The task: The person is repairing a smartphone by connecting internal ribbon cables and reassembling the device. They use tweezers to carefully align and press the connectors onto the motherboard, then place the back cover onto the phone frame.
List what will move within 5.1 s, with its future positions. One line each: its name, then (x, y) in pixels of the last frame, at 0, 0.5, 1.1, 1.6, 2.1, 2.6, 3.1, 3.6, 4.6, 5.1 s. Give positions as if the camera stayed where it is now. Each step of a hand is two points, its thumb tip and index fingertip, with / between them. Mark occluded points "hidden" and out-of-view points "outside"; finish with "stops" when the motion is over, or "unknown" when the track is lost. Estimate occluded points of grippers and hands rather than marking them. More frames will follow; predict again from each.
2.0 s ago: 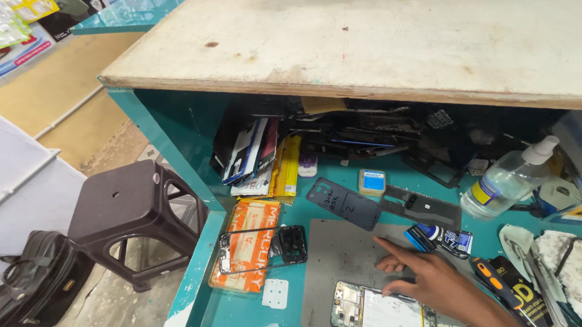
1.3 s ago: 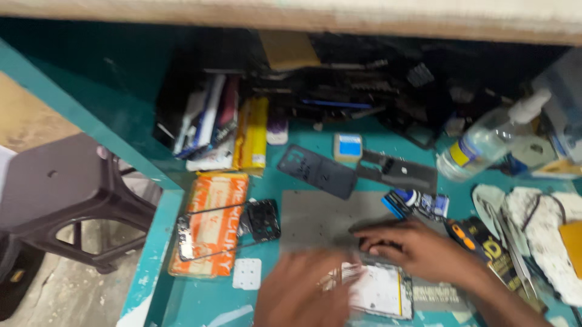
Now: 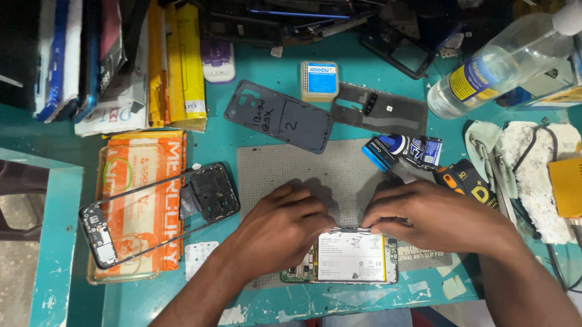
left hand: (312, 237)/(327, 228) (313, 241)/(326, 231) (316, 232)/(313, 230) (316, 233)/(311, 231) (311, 235)/(311, 232) (307, 236)/(307, 234) (297, 243)/(308, 237) (286, 251)/(297, 244) (298, 252)/(299, 240) (290, 251)/(300, 240)
right hand: (375, 235)/(362, 226) (374, 234)/(366, 227) (361, 254)/(348, 238) (361, 257)/(349, 241) (357, 259)/(348, 238) (349, 261)/(347, 239) (344, 264)/(341, 235) (339, 267)/(337, 235) (329, 267)/(324, 236) (329, 266)/(321, 234)

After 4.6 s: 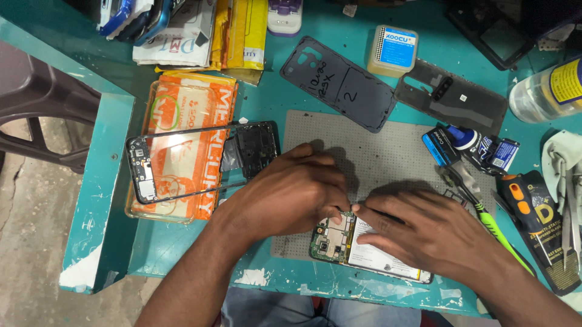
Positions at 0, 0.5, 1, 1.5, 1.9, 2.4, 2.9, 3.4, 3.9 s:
metal tweezers: (571, 221) (571, 221) (571, 221) (571, 221) (565, 260) outside (300, 203) (288, 219) (272, 214)
opened smartphone with white battery: (372, 243) (374, 243) (360, 242) (367, 241) (358, 247) (367, 255) (374, 248) (365, 243) (358, 238)
pale green cloth: (563, 158) (563, 158) (563, 158) (563, 158) (536, 162) (529, 206) stops
left hand: (335, 226)/(338, 214) (325, 223)/(338, 213) (412, 193)/(439, 179) (512, 212)/(506, 212) (563, 236)/(551, 232) outside (305, 186)/(322, 176) (295, 231)/(299, 224) (293, 215)/(294, 213)
right hand: (365, 247)/(366, 214) (365, 246)/(363, 211) (355, 263)/(365, 218) (350, 247)/(358, 221) (365, 256)/(349, 216) (350, 276)/(355, 219) (358, 285)/(360, 214) (360, 285)/(359, 210) (356, 281)/(352, 207)

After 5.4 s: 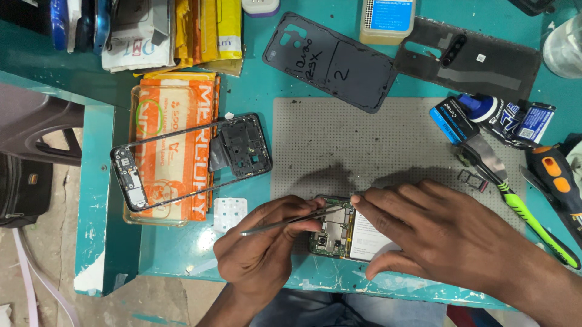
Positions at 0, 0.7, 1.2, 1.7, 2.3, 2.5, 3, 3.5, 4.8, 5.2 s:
metal tweezers: (291, 222) (291, 225) (291, 223) (285, 223) (259, 209) (247, 206) (242, 203) stops
opened smartphone with white battery: (366, 233) (366, 231) (363, 230) (356, 232) (351, 242) (348, 246) (356, 242) (338, 247) stops
left hand: (310, 218)/(309, 212) (311, 223)/(312, 214) (311, 223)/(312, 210) (302, 222)/(303, 213) (278, 210)/(284, 209) (271, 206)/(277, 205) (270, 206)/(274, 202) stops
right hand: (374, 278)/(364, 200) (378, 279)/(364, 200) (372, 274)/(360, 205) (377, 273)/(360, 206) (370, 260)/(354, 205) (367, 258)/(353, 207) (381, 227)/(359, 206) (360, 223)/(353, 209) (364, 231)/(352, 204) (365, 239)/(348, 203)

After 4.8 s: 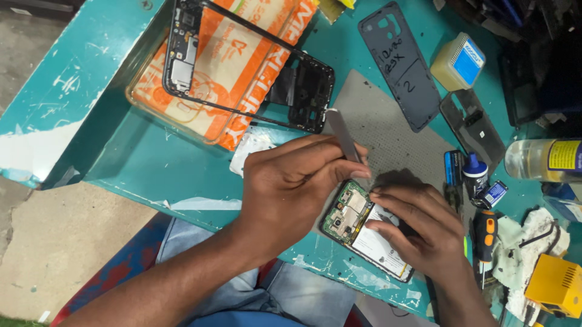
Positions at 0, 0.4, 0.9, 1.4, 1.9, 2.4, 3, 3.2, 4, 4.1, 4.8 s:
metal tweezers: (346, 144) (344, 143) (349, 142) (349, 143) (348, 145) (349, 145) (363, 156) (362, 159) (359, 165) (360, 165) (361, 169)
opened smartphone with white battery: (372, 230) (375, 229) (379, 229) (375, 230) (377, 232) (379, 234) (391, 235) (391, 235) (400, 229) stops
left hand: (352, 165)/(358, 161) (355, 165)/(361, 160) (359, 165)/(365, 160) (358, 166)/(364, 159) (358, 169)/(364, 161) (362, 170)/(366, 160) (370, 176)/(373, 165) (368, 176)/(372, 171) (367, 180)/(376, 175) (366, 179)/(375, 176) (368, 185)/(374, 179)
right hand: (368, 224)/(377, 196) (366, 231)/(377, 194) (366, 233)/(375, 195) (364, 233)/(372, 199) (368, 235)/(373, 200) (382, 206)/(380, 187) (386, 181)/(381, 173) (388, 186)/(382, 178) (389, 201)/(384, 189) stops

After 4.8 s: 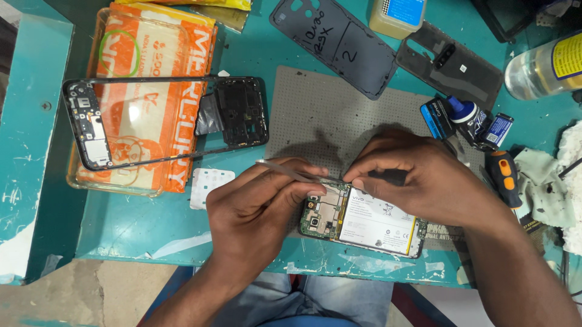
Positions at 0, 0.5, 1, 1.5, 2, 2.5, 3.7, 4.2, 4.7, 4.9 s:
opened smartphone with white battery: (364, 216) (365, 217) (364, 217) (361, 216) (359, 217) (358, 219) (348, 223) stops
left hand: (310, 187)/(314, 180) (311, 189)/(314, 182) (313, 190)/(317, 182) (313, 190)/(317, 183) (309, 190)/(316, 184) (306, 188)/(315, 183) (296, 187)/(311, 182) stops
right hand: (355, 191)/(349, 178) (357, 191)/(349, 178) (351, 190)/(347, 178) (348, 192)/(347, 177) (348, 188)/(346, 178) (349, 190)/(346, 179) (348, 200)/(340, 187) (348, 199)/(341, 187) (345, 198)/(342, 185) (347, 193)/(342, 181)

